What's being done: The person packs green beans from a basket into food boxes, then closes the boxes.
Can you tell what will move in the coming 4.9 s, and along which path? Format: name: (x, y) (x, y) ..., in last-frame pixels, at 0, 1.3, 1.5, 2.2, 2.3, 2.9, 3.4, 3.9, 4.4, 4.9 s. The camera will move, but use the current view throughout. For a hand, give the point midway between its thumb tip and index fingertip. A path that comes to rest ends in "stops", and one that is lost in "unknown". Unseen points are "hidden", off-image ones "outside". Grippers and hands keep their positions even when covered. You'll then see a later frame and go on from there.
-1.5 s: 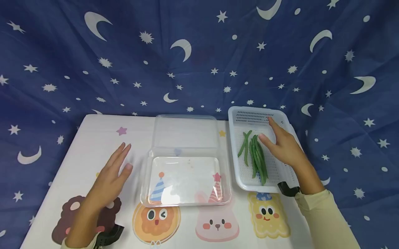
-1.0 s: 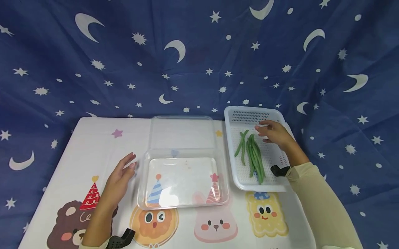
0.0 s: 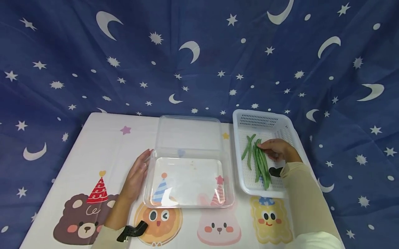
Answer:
green bean: (264, 163) (266, 163) (266, 163) (269, 160) (268, 158) (259, 152) (252, 151) (242, 155) (230, 156) (222, 157)
right hand: (258, 147) (261, 148) (261, 147) (265, 142) (264, 141) (258, 141) (251, 140) (241, 139) (227, 139) (218, 140)

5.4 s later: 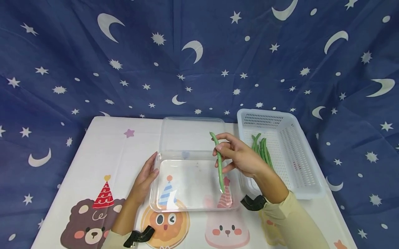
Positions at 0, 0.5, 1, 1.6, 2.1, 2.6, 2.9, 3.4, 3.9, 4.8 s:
green bean: (219, 162) (214, 166) (211, 168) (207, 169) (190, 181) stops
right hand: (214, 143) (208, 146) (206, 148) (202, 149) (200, 154) (210, 154) (220, 149) (251, 134) (267, 134) (263, 146)

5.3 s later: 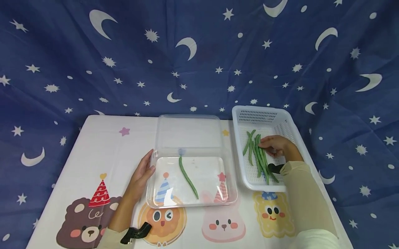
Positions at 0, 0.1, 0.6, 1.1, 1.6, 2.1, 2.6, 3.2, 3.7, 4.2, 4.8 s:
green bean: (264, 161) (265, 161) (266, 162) (266, 162) (266, 163) (266, 161) (267, 151) (262, 143) (249, 147) (240, 149) (232, 156)
right hand: (258, 144) (259, 144) (260, 146) (261, 143) (260, 146) (261, 142) (261, 135) (257, 127) (247, 134) (238, 138) (229, 147)

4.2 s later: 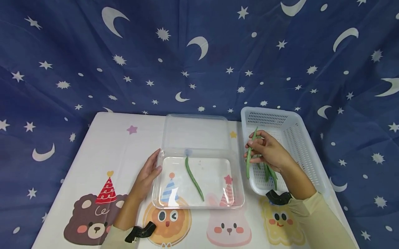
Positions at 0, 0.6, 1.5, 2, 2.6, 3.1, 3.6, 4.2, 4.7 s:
green bean: (249, 152) (241, 159) (227, 168) (222, 167) (220, 168) (206, 171) (201, 179) stops
right hand: (248, 141) (238, 150) (224, 156) (219, 156) (217, 156) (212, 157) (215, 161) (256, 130) (273, 126)

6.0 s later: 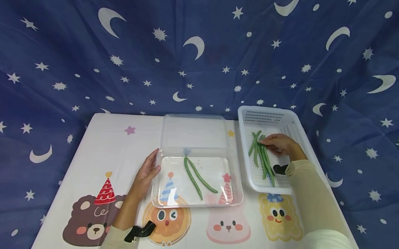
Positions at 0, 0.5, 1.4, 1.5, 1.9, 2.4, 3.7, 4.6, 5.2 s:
green bean: (265, 155) (266, 155) (269, 145) (267, 143) (265, 141) (253, 147) (228, 167) (219, 170) (219, 171)
right hand: (261, 143) (263, 144) (266, 134) (266, 132) (265, 128) (250, 138) (225, 155) (215, 160) (213, 159)

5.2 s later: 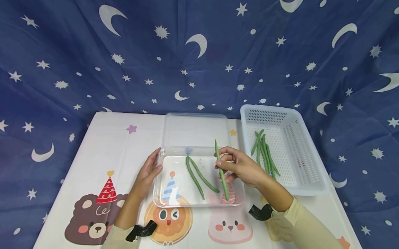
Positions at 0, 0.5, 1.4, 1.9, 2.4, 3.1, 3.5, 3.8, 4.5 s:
green bean: (221, 171) (223, 169) (202, 181) stops
right hand: (216, 159) (218, 158) (218, 161) (238, 148) (268, 130) (271, 135) (269, 140) (266, 142) (261, 147)

